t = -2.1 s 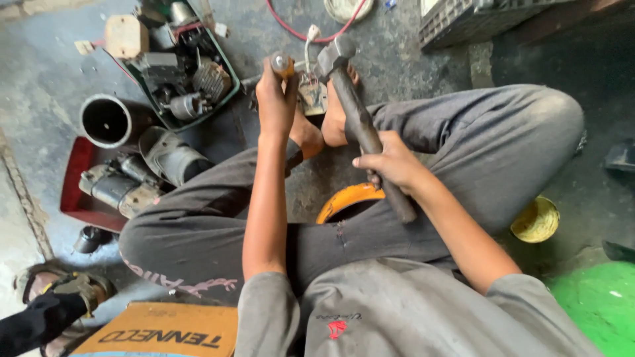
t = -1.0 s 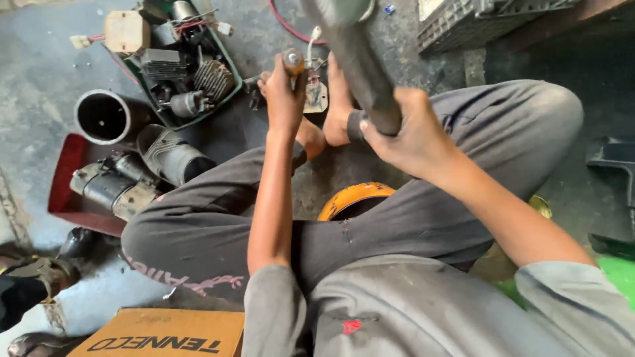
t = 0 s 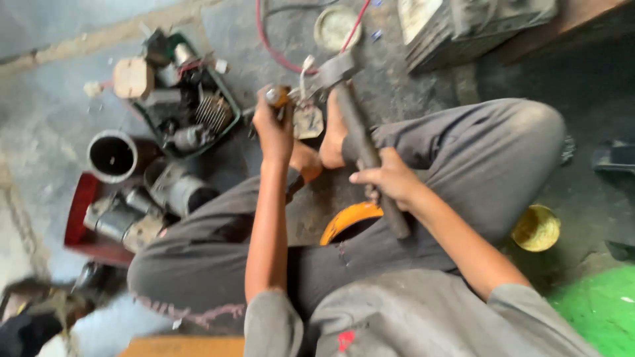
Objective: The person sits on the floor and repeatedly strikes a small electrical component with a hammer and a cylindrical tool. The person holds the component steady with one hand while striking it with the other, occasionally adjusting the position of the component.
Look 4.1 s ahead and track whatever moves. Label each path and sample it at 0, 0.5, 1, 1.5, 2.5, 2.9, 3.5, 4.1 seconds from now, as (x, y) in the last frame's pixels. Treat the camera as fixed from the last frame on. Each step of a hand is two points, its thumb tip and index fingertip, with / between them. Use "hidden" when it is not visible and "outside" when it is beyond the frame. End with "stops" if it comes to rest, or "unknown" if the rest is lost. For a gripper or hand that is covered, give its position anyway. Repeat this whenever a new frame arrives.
hammer with dark handle: (361, 137) (369, 140) (352, 140) (309, 107) (333, 145) (330, 135) (326, 138) (322, 142)
orange-handled screwdriver: (278, 97) (273, 97) (284, 95) (273, 98) (250, 105) (303, 132) (294, 134) (291, 135)
left hand: (288, 99)/(279, 88) (286, 102)/(274, 92) (293, 100)/(282, 90) (300, 108)/(295, 91) (265, 102)/(208, 73) (316, 126)/(317, 92) (271, 108)/(320, 114) (267, 109)/(315, 109)
right hand: (353, 173)/(363, 162) (359, 175)/(368, 169) (349, 180)/(360, 173) (338, 154)/(343, 138) (318, 159)/(325, 160) (317, 147)/(323, 152) (311, 147)/(318, 151) (308, 150)/(315, 153)

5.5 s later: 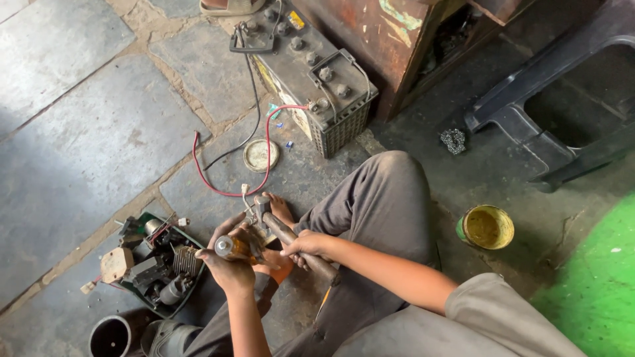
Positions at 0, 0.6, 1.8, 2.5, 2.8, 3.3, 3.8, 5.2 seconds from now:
hammer with dark handle: (288, 236) (303, 233) (303, 230) (299, 230) (301, 231) (303, 234) (301, 235) (293, 223)
orange-handled screwdriver: (233, 248) (253, 259) (241, 218) (238, 217) (236, 213) (229, 215) (223, 219) (224, 215)
left hand: (198, 261)/(238, 219) (283, 247)/(190, 219) (251, 212)/(239, 208) (250, 214)/(239, 209) (248, 213)/(233, 200) (242, 211)/(207, 198) (236, 212)/(221, 212) (237, 211)/(226, 212)
right hand: (283, 253)/(291, 254) (296, 239)/(297, 244) (296, 241)/(307, 242) (293, 242)/(299, 244) (294, 243)/(301, 244) (293, 246)/(303, 245) (294, 247)/(304, 246) (288, 235)/(295, 223)

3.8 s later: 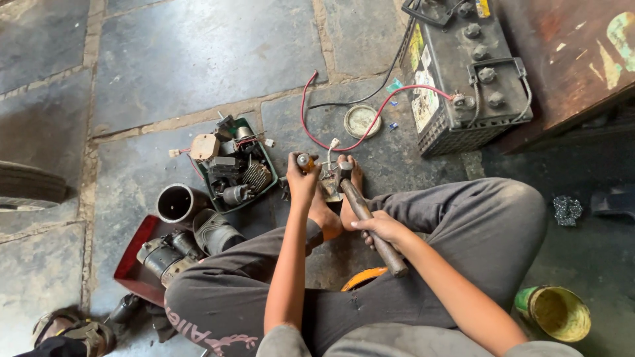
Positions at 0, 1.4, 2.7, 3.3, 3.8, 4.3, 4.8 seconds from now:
hammer with dark handle: (365, 216) (372, 202) (311, 165) (331, 193) (330, 167) (366, 189) (353, 191)
left hand: (320, 163)/(307, 156) (322, 162)/(312, 158) (315, 173)/(313, 169) (311, 169)/(307, 163) (316, 168)/(306, 157) stops
right hand: (353, 223)/(361, 227) (362, 210)/(374, 203) (324, 211)/(336, 166) (336, 233)/(346, 168) (340, 219)/(345, 210) (352, 209)/(362, 212) (343, 217)/(350, 217)

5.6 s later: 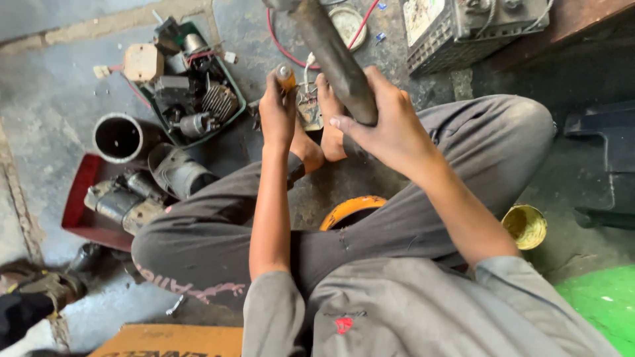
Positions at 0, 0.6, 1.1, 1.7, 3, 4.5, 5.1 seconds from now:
hammer with dark handle: (332, 55) (338, 78) (355, 107) (374, 111) (380, 68) (344, 100) (323, 89)
orange-handled screwdriver: (286, 77) (296, 77) (266, 73) (278, 77) (279, 86) (297, 78) (293, 80)
left hand: (294, 89)/(280, 71) (299, 85)/(290, 72) (277, 79)/(266, 70) (287, 87)/(274, 77) (291, 83)/(276, 78) (308, 71)/(297, 65) (308, 75)/(296, 60)
right hand: (343, 125)/(358, 101) (343, 126)/(354, 98) (347, 131)/(347, 127) (366, 145)/(371, 138) (341, 109)/(359, 114) (344, 141)/(350, 136) (357, 130)/(356, 107)

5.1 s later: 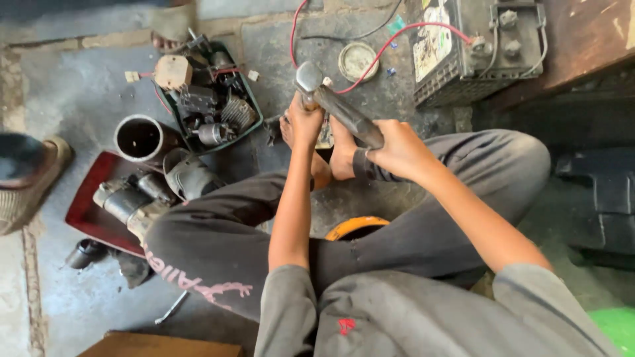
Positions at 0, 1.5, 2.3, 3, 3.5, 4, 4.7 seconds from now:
hammer with dark handle: (339, 109) (382, 87) (386, 78) (346, 88) (367, 88) (349, 111) (351, 88)
orange-handled screwdriver: (309, 101) (310, 105) (322, 108) (320, 110) (308, 109) (300, 110) (288, 110)
left hand: (323, 98)/(313, 84) (323, 101)/(314, 100) (326, 105)/(318, 100) (324, 112)/(314, 102) (322, 104)/(310, 104) (314, 110)/(300, 89) (303, 105)/(294, 103)
right hand: (368, 149)/(368, 128) (387, 136)/(398, 128) (375, 114)/(387, 104) (381, 127)/(385, 114) (376, 129)/(379, 123) (371, 139)/(369, 113) (379, 132)/(381, 113)

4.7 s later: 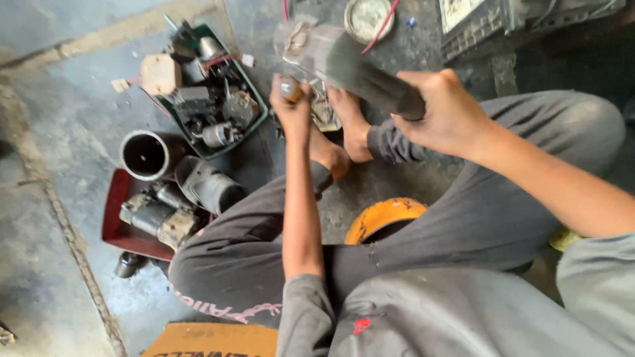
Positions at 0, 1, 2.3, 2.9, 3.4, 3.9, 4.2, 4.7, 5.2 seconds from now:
hammer with dark handle: (357, 71) (424, 101) (415, 114) (386, 81) (382, 106) (392, 70) (395, 88) (368, 103) (344, 112)
orange-handled screwdriver: (291, 91) (288, 94) (298, 94) (315, 88) (311, 91) (317, 98) (308, 105) (307, 98) (294, 110)
left hand: (307, 82)/(296, 82) (312, 86)/(297, 94) (318, 88)/(309, 89) (331, 81)/(304, 71) (326, 87)/(299, 79) (333, 90)/(316, 90) (323, 92)/(312, 95) (324, 90)/(310, 91) (312, 98)/(299, 97)
right hand: (396, 120)/(396, 97) (408, 131)/(413, 122) (402, 143)/(408, 139) (407, 134)/(408, 105) (399, 161)/(407, 145) (408, 135)/(403, 112) (426, 130)/(425, 108) (387, 152)/(394, 133) (396, 151)/(394, 135)

